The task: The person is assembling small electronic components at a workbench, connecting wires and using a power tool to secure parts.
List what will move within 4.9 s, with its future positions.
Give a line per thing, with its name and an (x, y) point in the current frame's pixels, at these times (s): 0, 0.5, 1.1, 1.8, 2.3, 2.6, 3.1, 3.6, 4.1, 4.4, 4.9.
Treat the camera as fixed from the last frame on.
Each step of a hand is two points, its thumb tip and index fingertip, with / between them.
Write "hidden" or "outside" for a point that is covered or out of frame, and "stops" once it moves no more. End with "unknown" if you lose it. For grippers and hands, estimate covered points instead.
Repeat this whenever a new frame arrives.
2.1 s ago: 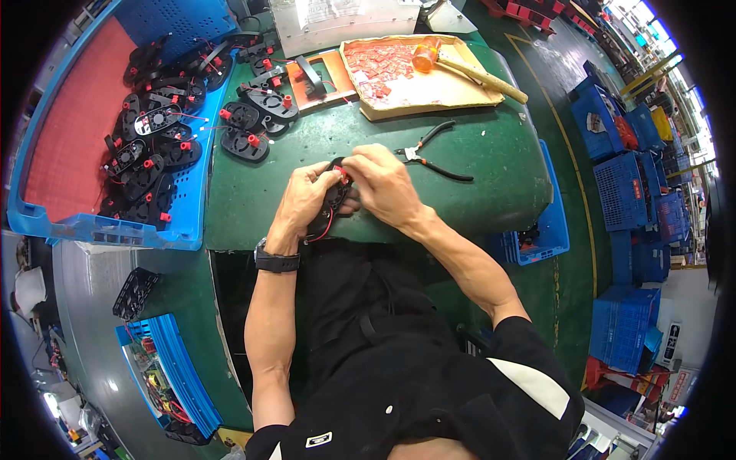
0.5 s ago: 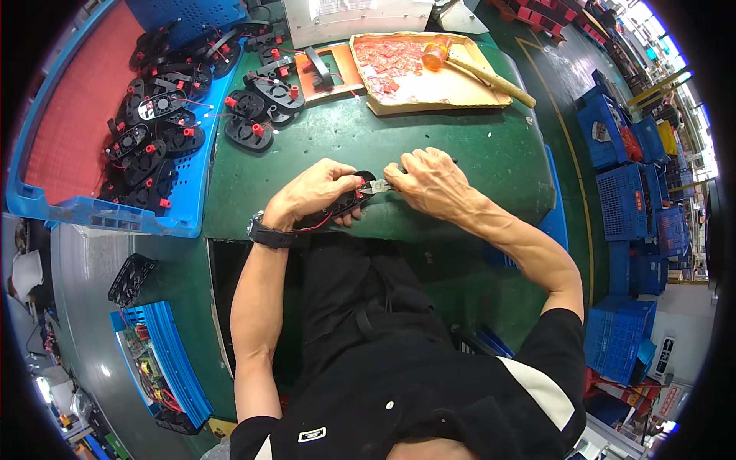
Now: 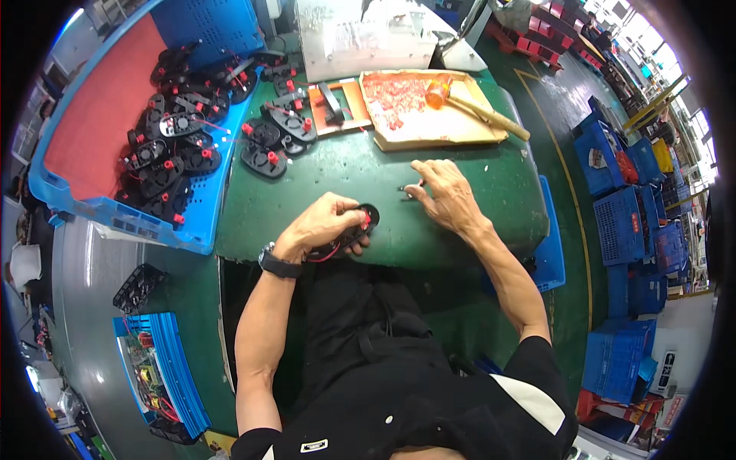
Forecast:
black and red electric screwdriver: hidden outside (476, 69) (433, 94) (417, 102) (413, 106) (457, 28) (457, 28) (457, 28) hidden hidden
black oval fan housing: (350, 230) (352, 227) (352, 223) (348, 224) (345, 226) (347, 227) (354, 228) (554, 199) hidden hidden hidden
black oval fan housing: (265, 161) (265, 161) (265, 161) (265, 161) (265, 161) (265, 161) (265, 161) (265, 161) (289, 175) (299, 183) (358, 223)
black oval fan housing: (262, 132) (262, 132) (262, 132) (262, 132) (262, 132) (262, 132) (262, 132) (262, 132) (255, 155) (265, 157) (265, 157)
left hand: (366, 216)/(370, 225) (371, 215)/(372, 225) (363, 209)/(369, 218) (355, 205)/(363, 217) (354, 206)/(361, 216) (357, 215)/(365, 218) (359, 226)/(364, 210) (262, 177)/(266, 139) (293, 191)/(291, 159) (295, 180)/(293, 157) (367, 201)/(376, 195)
right hand: (411, 189)/(417, 165) outside (442, 30)/(455, 11) (379, 104)/(391, 77) (366, 114)/(377, 93) (367, 122)/(376, 97) (415, 136)/(418, 119) (563, 207)/(553, 205) (400, 120)/(407, 119) (398, 118)/(401, 115) (386, 201)/(379, 194)

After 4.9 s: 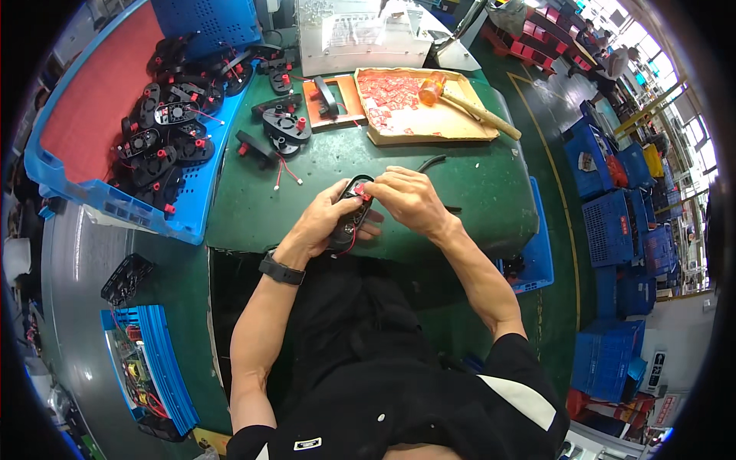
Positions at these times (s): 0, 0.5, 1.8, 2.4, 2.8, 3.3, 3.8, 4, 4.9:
black-handled cutting pliers: (428, 168) (428, 168) (428, 168) (419, 209) (405, 213) (403, 218) (401, 223) (404, 223) (428, 183)
black oval fan housing: (350, 214) (357, 222) (360, 218) (361, 225) (364, 227) (363, 230) (361, 232) stops
left hand: (358, 193)/(367, 188) (367, 203)/(373, 203) (364, 203)/(370, 208) (366, 212)/(374, 214) (367, 217)/(375, 222) (367, 221)/(374, 228) (367, 222)/(374, 229) (367, 223)/(374, 229) (365, 217)/(372, 218)
right hand: (377, 194)/(371, 186) (384, 207)/(373, 200) (399, 196)/(404, 173) (415, 217)/(419, 193) (408, 222)/(403, 196) (411, 226)/(403, 202) (408, 230)/(403, 209) (410, 228)/(404, 206) outside

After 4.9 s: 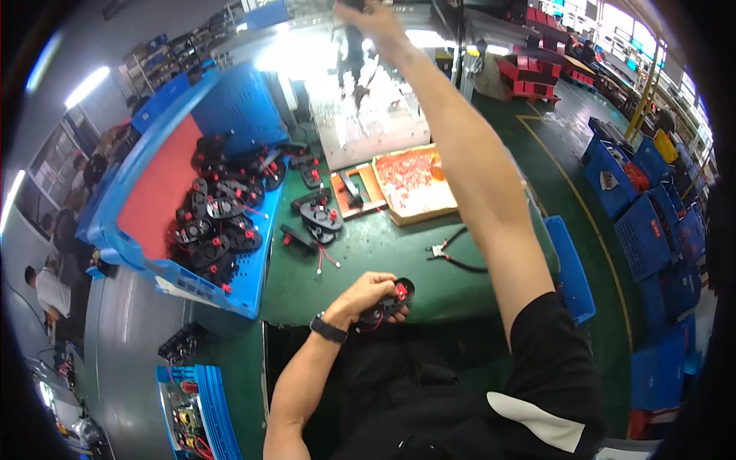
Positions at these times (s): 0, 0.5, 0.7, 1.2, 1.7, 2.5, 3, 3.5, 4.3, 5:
black and red electric screwdriver: (352, 34) (429, 121) (458, 158) (433, 176) (412, 186) (454, 136) hidden hidden hidden hidden
black oval fan housing: (385, 304) (383, 292) (381, 292) (385, 296) (382, 299) (394, 297) (420, 300) (491, 298) hidden hidden
black oval fan housing: (298, 239) (298, 239) (298, 239) (298, 239) (298, 239) (298, 239) (298, 239) (298, 239) (286, 257) (365, 273)
left hand: (396, 289)/(403, 290) (389, 280)/(399, 281) (386, 277)/(397, 279) (389, 282)/(397, 286) (390, 286)/(398, 287) (404, 296)/(405, 293) (427, 301)/(417, 302) (441, 305)/(436, 272) (292, 262)/(291, 248) (371, 281)/(374, 259)
right hand: (341, 23)/(345, 16) (404, 86)/(411, 82) (417, 145)/(426, 129) (394, 186)/(397, 164) (369, 210)/(377, 186) (442, 124)/(461, 98) (427, 292)/(428, 297) (515, 279)/(506, 287) (402, 201)/(401, 195) (376, 260)/(377, 255)

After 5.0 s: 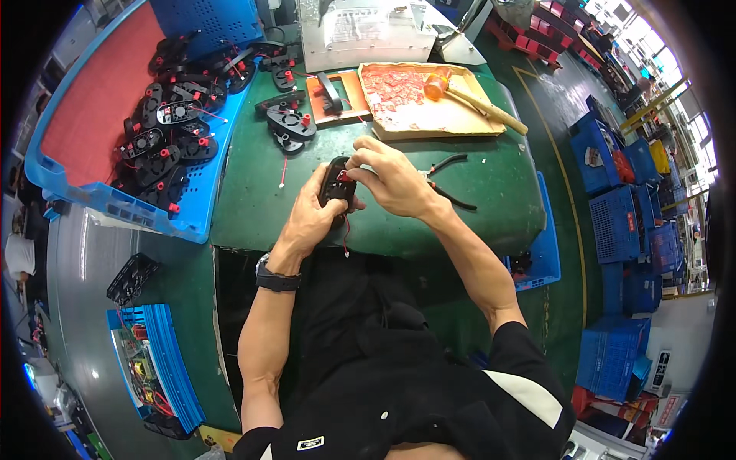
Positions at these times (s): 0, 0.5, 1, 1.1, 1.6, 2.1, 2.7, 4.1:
black and red electric screwdriver: hidden hidden outside outside (427, 32) (395, 74) (376, 79) outside
black oval fan housing: (337, 190) (346, 197) (355, 207) (342, 209) (332, 202) (337, 207) (337, 209) hidden
left hand: (344, 200)/(349, 174) (344, 188)/(355, 185) (346, 197)/(357, 199) (353, 196)/(364, 198) (340, 188)/(351, 193) (343, 188)/(352, 195) (349, 191)/(351, 191) (289, 144)/(289, 114)
right hand: (353, 175)/(355, 170) (357, 178)/(358, 171) outside outside (387, 7)/(398, 3) (345, 78)/(364, 58) (329, 95)/(346, 81) (451, 118)/(446, 110)

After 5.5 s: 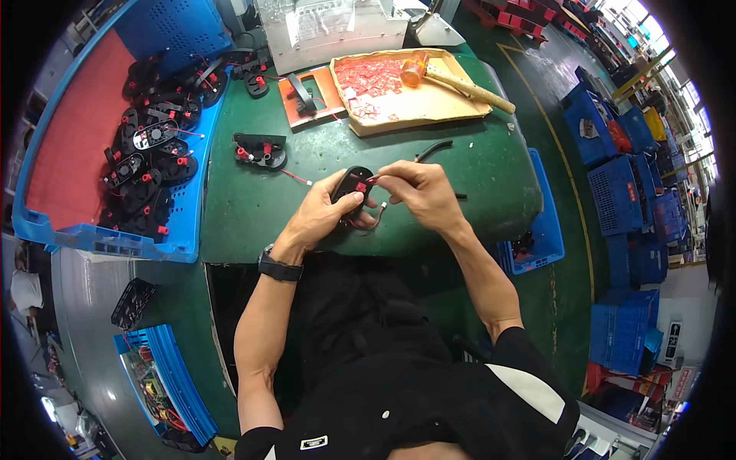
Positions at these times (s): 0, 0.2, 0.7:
right hand: (383, 179)/(377, 174) (362, 187)/(359, 183) (372, 178)/(371, 173)

